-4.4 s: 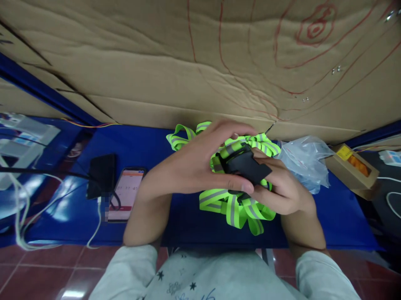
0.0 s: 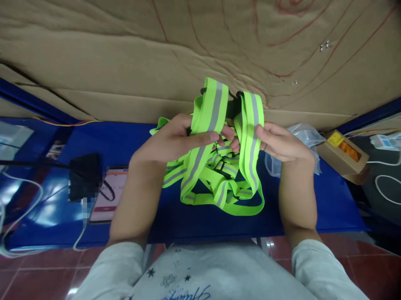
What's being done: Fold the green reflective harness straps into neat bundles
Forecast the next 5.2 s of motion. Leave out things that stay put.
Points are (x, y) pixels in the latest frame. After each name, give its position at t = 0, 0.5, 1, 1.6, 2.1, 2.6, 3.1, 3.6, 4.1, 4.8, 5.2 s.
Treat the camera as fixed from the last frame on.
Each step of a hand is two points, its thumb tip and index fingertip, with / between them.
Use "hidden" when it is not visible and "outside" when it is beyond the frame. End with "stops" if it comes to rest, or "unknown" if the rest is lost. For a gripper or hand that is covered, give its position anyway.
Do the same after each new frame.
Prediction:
green reflective harness with black buckle: (224, 142) (229, 152) (234, 151) (233, 151) (232, 151) (231, 150) (233, 162) (236, 156) (233, 159) (231, 163) (238, 147)
left hand: (224, 136)/(233, 132) (229, 158)/(239, 131) (242, 143)/(237, 101) (238, 133)/(232, 132) (237, 143)/(226, 135) (246, 145)/(242, 130) (250, 148)/(239, 139) (252, 156)/(248, 147) (254, 162)/(255, 161) (246, 159)/(246, 159) (250, 174)/(256, 160)
right hand: (254, 128)/(236, 141) (247, 123)/(253, 91) (245, 134)/(249, 90) (250, 125)/(243, 107) (253, 120)/(239, 124) (238, 126)/(218, 119) (244, 150)/(234, 120) (250, 120)/(252, 131) (244, 118)/(243, 120) (226, 149)/(219, 131) (245, 122)/(247, 137)

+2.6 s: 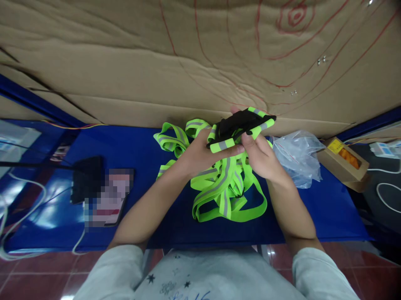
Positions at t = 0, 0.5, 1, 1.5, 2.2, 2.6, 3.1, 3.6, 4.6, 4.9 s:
green reflective harness with black buckle: (233, 157) (235, 168) (237, 162) (235, 165) (232, 169) (240, 154) (247, 154) (235, 162) (250, 150) (244, 152)
left hand: (248, 152)/(244, 137) (251, 155)/(241, 145) (253, 163)/(249, 153) (255, 168)/(256, 167) (248, 166)/(248, 165) (252, 180)/(257, 166) (254, 178)/(254, 165) (248, 170)/(241, 165) (256, 180)/(255, 175) (248, 182)/(250, 172)
right hand: (240, 134)/(221, 126) (246, 157)/(237, 129) (252, 129)/(253, 138) (246, 126)/(244, 127) (228, 156)/(222, 137) (246, 131)/(249, 144) (260, 121)/(252, 129) (232, 155)/(225, 135) (254, 123)/(254, 123) (251, 126)/(249, 129)

